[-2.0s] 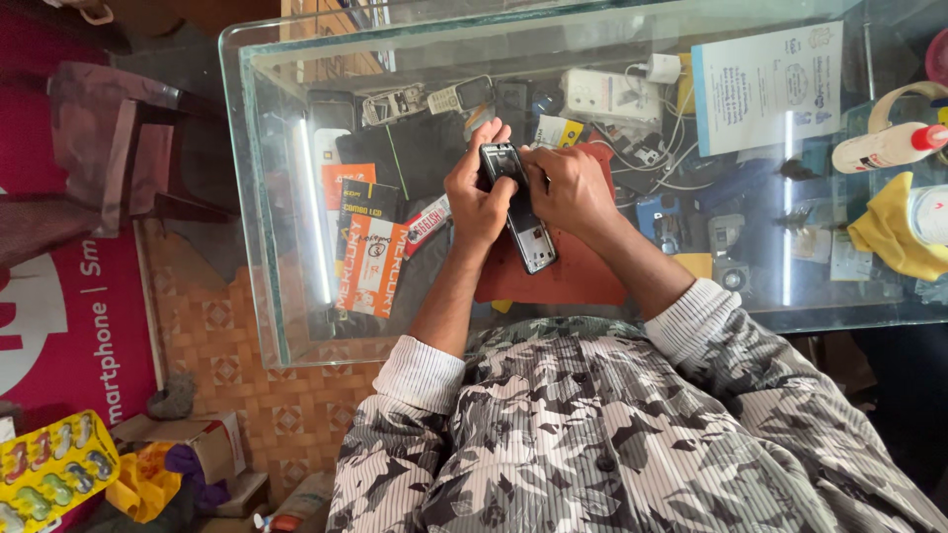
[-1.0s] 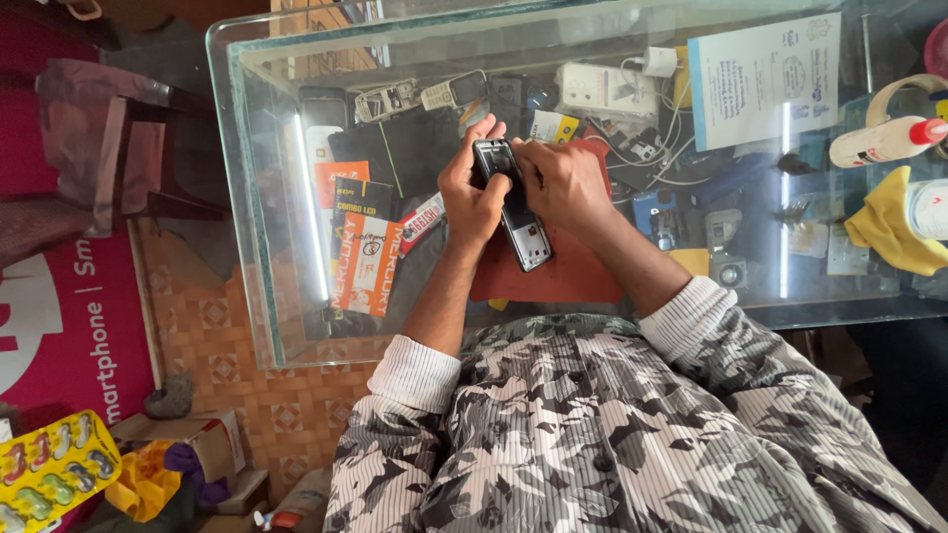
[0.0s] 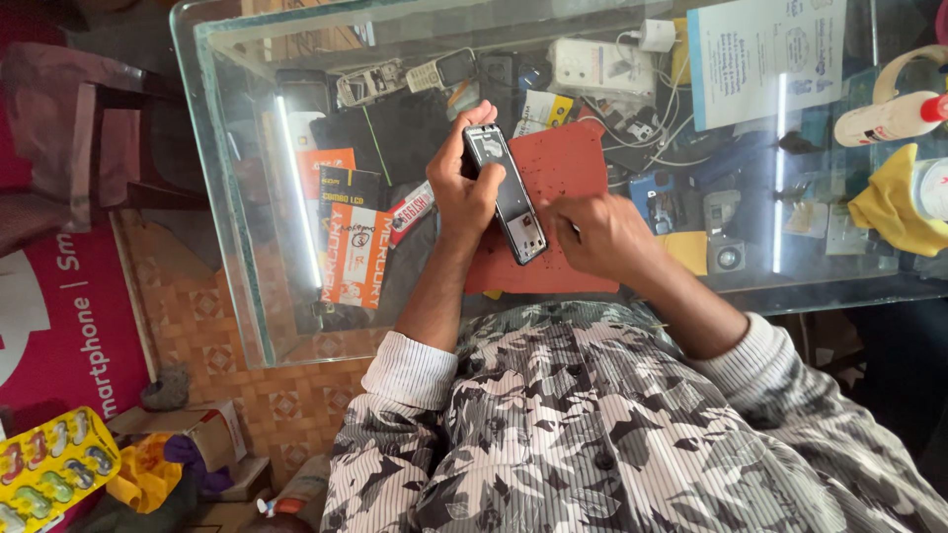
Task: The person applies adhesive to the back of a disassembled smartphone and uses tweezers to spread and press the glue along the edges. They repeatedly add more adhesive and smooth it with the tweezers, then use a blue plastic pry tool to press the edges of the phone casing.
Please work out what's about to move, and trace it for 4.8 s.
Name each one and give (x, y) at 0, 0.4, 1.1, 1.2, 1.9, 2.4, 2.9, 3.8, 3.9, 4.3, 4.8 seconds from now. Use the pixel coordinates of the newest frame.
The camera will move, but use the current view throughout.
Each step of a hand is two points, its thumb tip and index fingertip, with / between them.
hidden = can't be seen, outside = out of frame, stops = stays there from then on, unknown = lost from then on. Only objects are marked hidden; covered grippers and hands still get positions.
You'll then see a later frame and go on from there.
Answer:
disassembled smartphone: (505, 194) (502, 196) (494, 216) (489, 222) (507, 235) (508, 239) (508, 243) (473, 192) stops
left hand: (489, 163)/(481, 107) (487, 163)/(479, 111) (497, 209)/(462, 165) (496, 216)/(454, 184) (518, 231)/(481, 233) (521, 236)/(485, 242) (518, 238)/(484, 248) (471, 192)/(427, 151) (472, 192)/(427, 151) (470, 192)/(423, 146) (470, 193)/(423, 140)
right hand: (555, 218)/(550, 216) (569, 257)/(557, 249) (569, 265)/(556, 245) (569, 254)/(555, 235) (567, 216)/(561, 202) (577, 250)/(570, 235) (575, 252)/(569, 232) (561, 208)/(546, 186) (562, 208)/(549, 189) (555, 205)/(541, 187) (551, 204)/(531, 180)

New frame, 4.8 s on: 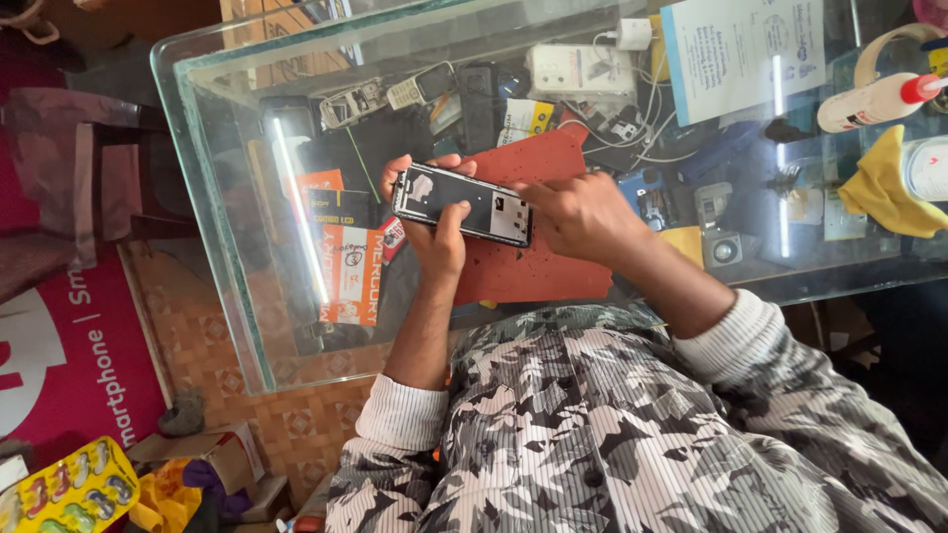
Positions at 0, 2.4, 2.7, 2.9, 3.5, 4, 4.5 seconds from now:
disassembled smartphone: (464, 204) (501, 224) (507, 223) (500, 240) (518, 243) stops
blue-handled pry tool: hidden hidden hidden (666, 143) (561, 172) (556, 188) (565, 188)
left hand: (459, 204)/(409, 156) (500, 214)/(473, 154) (499, 200)/(481, 154) (499, 207)/(490, 163) (511, 197)/(504, 183) stops

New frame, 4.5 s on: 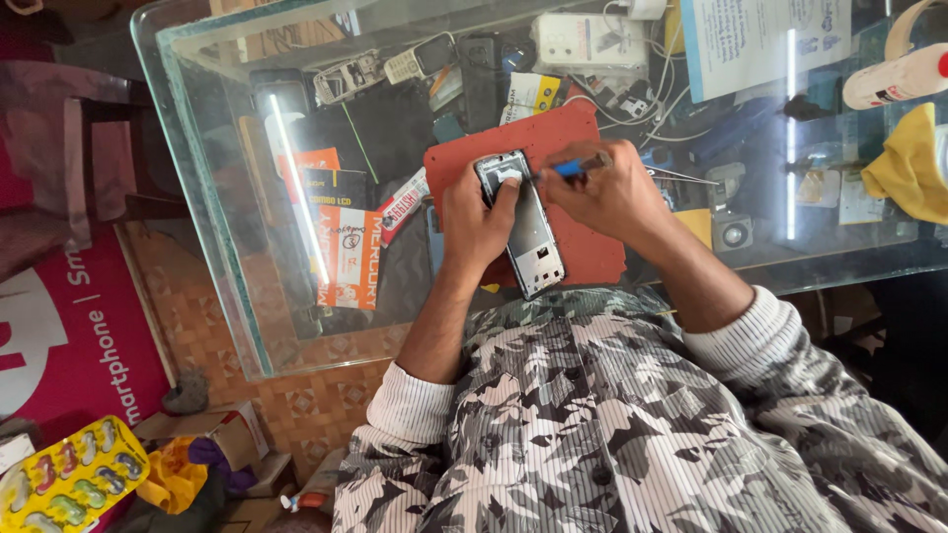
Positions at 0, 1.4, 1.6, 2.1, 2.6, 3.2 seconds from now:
disassembled smartphone: (520, 224) (516, 225) (517, 225) (498, 191) (505, 219) (486, 217)
blue-handled pry tool: (570, 169) (581, 225) (615, 288) (603, 236) (605, 234) (579, 230)
left hand: (513, 178)/(504, 161) (507, 182)/(501, 163) (507, 183)/(499, 164) (475, 172)/(456, 150) (500, 207)/(450, 174) (503, 205)/(478, 174)
right hand: (545, 175)/(548, 166) (561, 227)/(557, 208) (591, 284)/(583, 270) (586, 236)/(582, 208) (587, 235)/(581, 211) (564, 227)/(559, 191)

